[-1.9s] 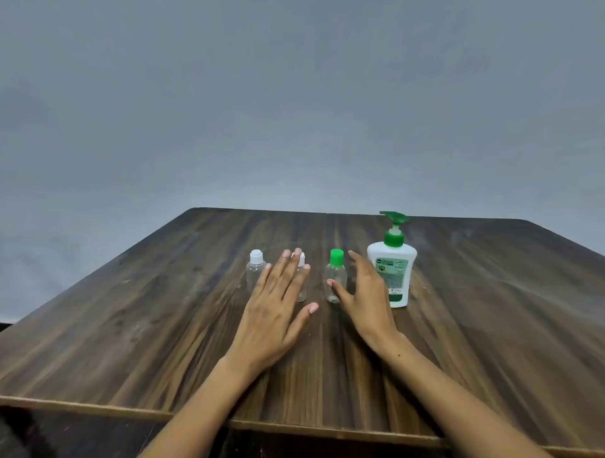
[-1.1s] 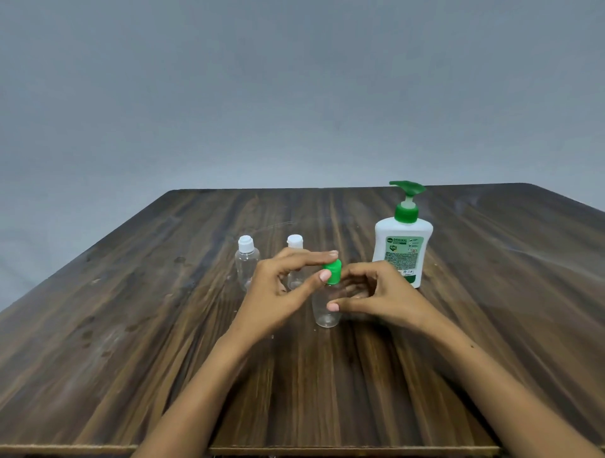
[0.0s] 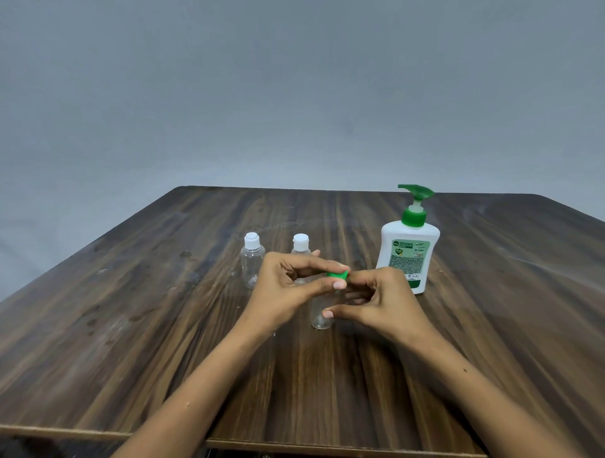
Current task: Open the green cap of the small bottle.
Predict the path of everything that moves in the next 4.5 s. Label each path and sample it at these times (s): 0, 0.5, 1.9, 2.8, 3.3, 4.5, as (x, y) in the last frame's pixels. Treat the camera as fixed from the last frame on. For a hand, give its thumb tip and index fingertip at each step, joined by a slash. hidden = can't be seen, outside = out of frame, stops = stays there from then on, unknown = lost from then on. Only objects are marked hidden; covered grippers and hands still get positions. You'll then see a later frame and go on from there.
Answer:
small clear oval bottle: (323, 308) (344, 300) (345, 307) (340, 313) (338, 311) (338, 307)
green bottle cap: (337, 277) (340, 259) (349, 260) (348, 271) (342, 271) (345, 260)
left hand: (340, 281)/(342, 265) (328, 260)/(333, 233) (347, 296)/(353, 282) (350, 309)/(347, 283) (349, 302)/(346, 283) (343, 297)/(342, 278)
right hand: (322, 311)/(330, 297) (336, 277)/(336, 258) (338, 268)/(337, 249) (331, 289)/(349, 266) (324, 291)/(342, 265) (342, 270)/(335, 257)

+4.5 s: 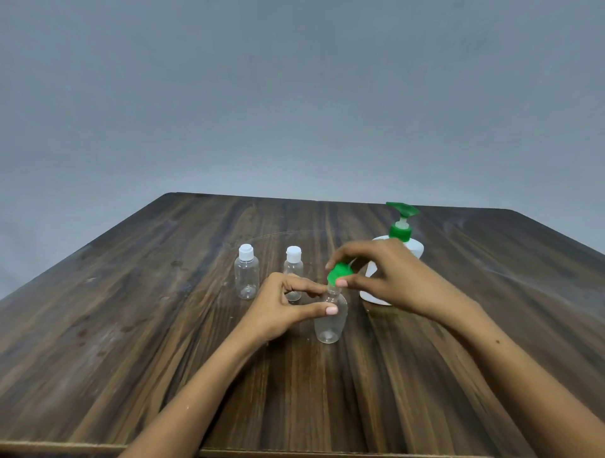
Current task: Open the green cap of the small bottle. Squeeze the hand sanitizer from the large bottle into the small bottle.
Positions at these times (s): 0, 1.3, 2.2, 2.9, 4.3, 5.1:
small clear oval bottle: (330, 317) (328, 313) (325, 312) (342, 277) (357, 254) (359, 263)
green bottle cap: (339, 275) (424, 344) stops
white sanitizer bottle with green pump: (389, 264) (389, 264) (393, 306) stops
left hand: (335, 308)/(334, 290) (336, 312)/(336, 284) (331, 310)/(328, 289) (358, 278)/(351, 250) (369, 258)/(364, 234) (373, 272)/(366, 243)
right hand: (335, 283)/(328, 271) (371, 264)/(417, 231) (365, 289)/(416, 266) (407, 249)/(399, 213) (399, 247)/(383, 222) (416, 244)/(390, 227)

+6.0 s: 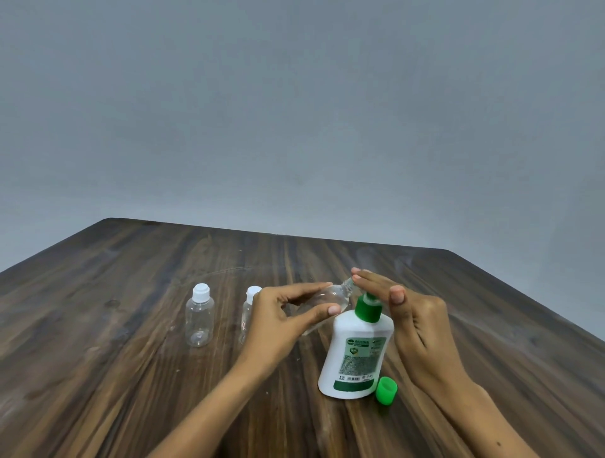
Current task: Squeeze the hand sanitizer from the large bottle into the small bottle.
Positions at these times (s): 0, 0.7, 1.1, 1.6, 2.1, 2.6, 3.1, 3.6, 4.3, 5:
left hand: (337, 309)/(332, 283) (329, 302)/(334, 281) (335, 308)/(336, 279) (336, 315)/(335, 281) (326, 308)/(328, 280) (323, 309)/(328, 285) (324, 307)/(327, 283) stops
right hand: (399, 281)/(354, 275) (404, 275)/(355, 275) (411, 268)/(353, 272) (404, 274)/(358, 267) (391, 287)/(353, 277) (406, 275)/(355, 272) (391, 280)/(351, 279) (410, 275)/(357, 269) (401, 282)/(356, 273) (378, 290)/(356, 273)

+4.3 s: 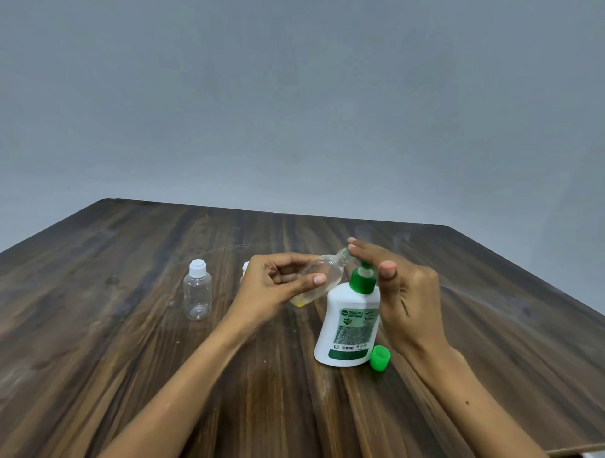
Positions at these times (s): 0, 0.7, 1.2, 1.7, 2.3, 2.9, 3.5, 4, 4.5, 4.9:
left hand: (321, 279)/(323, 257) (321, 279)/(324, 259) (322, 278)/(323, 258) (320, 279)/(323, 259) (319, 279)/(322, 260) (322, 277)/(324, 257) (326, 291)/(329, 262) (328, 285)/(331, 261) (328, 281)/(331, 256) (327, 278)/(331, 256)
right hand: (392, 251)/(350, 246) (370, 260)/(349, 246) (392, 249)/(349, 247) (396, 243)/(349, 246) (404, 238)/(352, 242) (390, 243)/(350, 245) (391, 239)/(350, 245) (388, 254)/(352, 252) (403, 244)/(351, 245) (397, 250)/(353, 245)

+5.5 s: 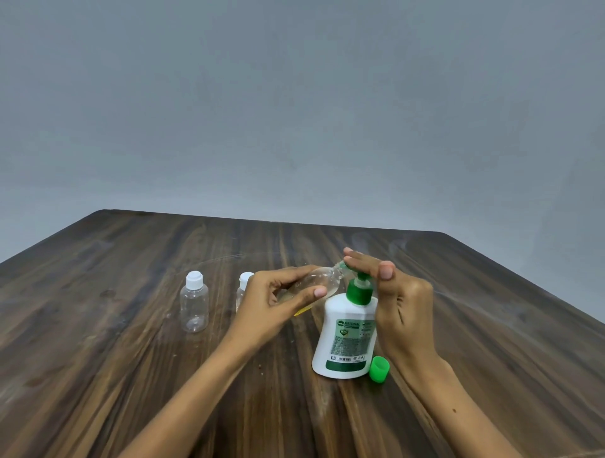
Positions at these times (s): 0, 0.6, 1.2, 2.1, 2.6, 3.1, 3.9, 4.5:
right hand: (391, 258)/(347, 255) (383, 267)/(349, 261) (376, 270)/(346, 262) (386, 260)/(348, 252) (376, 267)/(346, 260) (379, 261)/(346, 252) (383, 259)/(348, 253) (388, 259)/(349, 253)

